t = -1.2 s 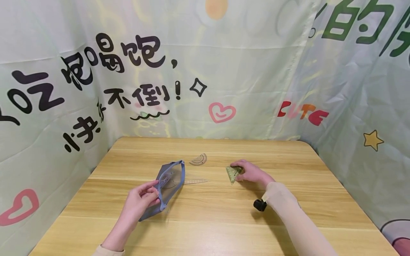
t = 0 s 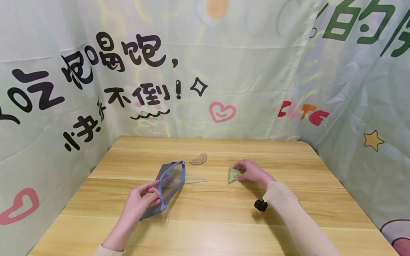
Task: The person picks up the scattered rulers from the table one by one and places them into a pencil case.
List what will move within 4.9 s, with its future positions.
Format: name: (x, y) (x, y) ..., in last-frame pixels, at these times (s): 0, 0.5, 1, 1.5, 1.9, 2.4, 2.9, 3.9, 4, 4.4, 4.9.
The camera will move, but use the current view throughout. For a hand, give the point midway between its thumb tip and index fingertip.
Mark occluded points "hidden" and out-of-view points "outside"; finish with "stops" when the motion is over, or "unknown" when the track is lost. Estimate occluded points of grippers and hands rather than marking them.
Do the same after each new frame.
green triangle ruler: (233, 174) (232, 174) (231, 175) (230, 174) (228, 174) (228, 174) (228, 173) (226, 173) (226, 173) (224, 173) (215, 171)
right hand: (238, 175) (238, 175) (238, 174) (238, 173) (238, 173) (237, 171) (237, 171) (234, 169) (234, 170) (232, 169) (223, 168)

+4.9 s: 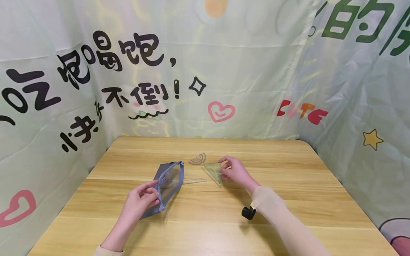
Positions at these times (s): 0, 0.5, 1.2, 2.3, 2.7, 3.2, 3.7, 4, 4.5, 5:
green triangle ruler: (215, 171) (207, 172) (196, 171) (184, 173) (180, 174) (176, 175) (173, 176) (172, 177) stops
right hand: (222, 167) (215, 167) (206, 169) (193, 170) (190, 170) (187, 170) (185, 170) (185, 171) stops

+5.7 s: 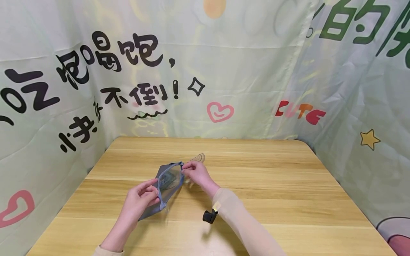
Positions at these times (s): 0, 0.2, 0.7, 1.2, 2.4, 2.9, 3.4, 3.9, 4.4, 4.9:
right hand: (185, 171) (188, 170) (192, 171) (191, 174) (188, 178) (189, 178) (192, 179) (194, 179) (196, 179) (198, 180)

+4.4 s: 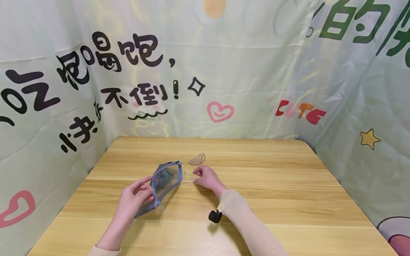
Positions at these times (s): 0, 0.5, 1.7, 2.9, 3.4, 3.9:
clear triangle ruler: (189, 178) (190, 177) (192, 178) (192, 178) (196, 178) (197, 178)
right hand: (196, 179) (198, 180) (201, 180) (202, 179) stops

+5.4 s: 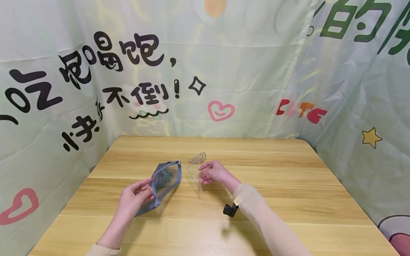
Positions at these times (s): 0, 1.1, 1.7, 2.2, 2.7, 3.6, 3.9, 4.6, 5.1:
clear triangle ruler: (195, 175) (192, 174) (189, 173) (187, 174) (183, 175) (176, 176) (174, 177) (172, 177) (169, 179)
right hand: (202, 174) (197, 171) (194, 171) (191, 172) (187, 173) (182, 174) (180, 174) (178, 176) (177, 176)

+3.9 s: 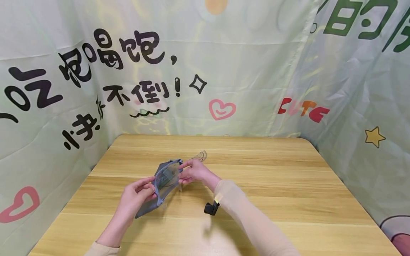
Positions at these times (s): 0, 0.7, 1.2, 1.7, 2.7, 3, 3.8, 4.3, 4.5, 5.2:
right hand: (181, 173) (179, 175) (177, 175) (180, 173) (186, 167) (189, 166) (195, 157) (195, 153) stops

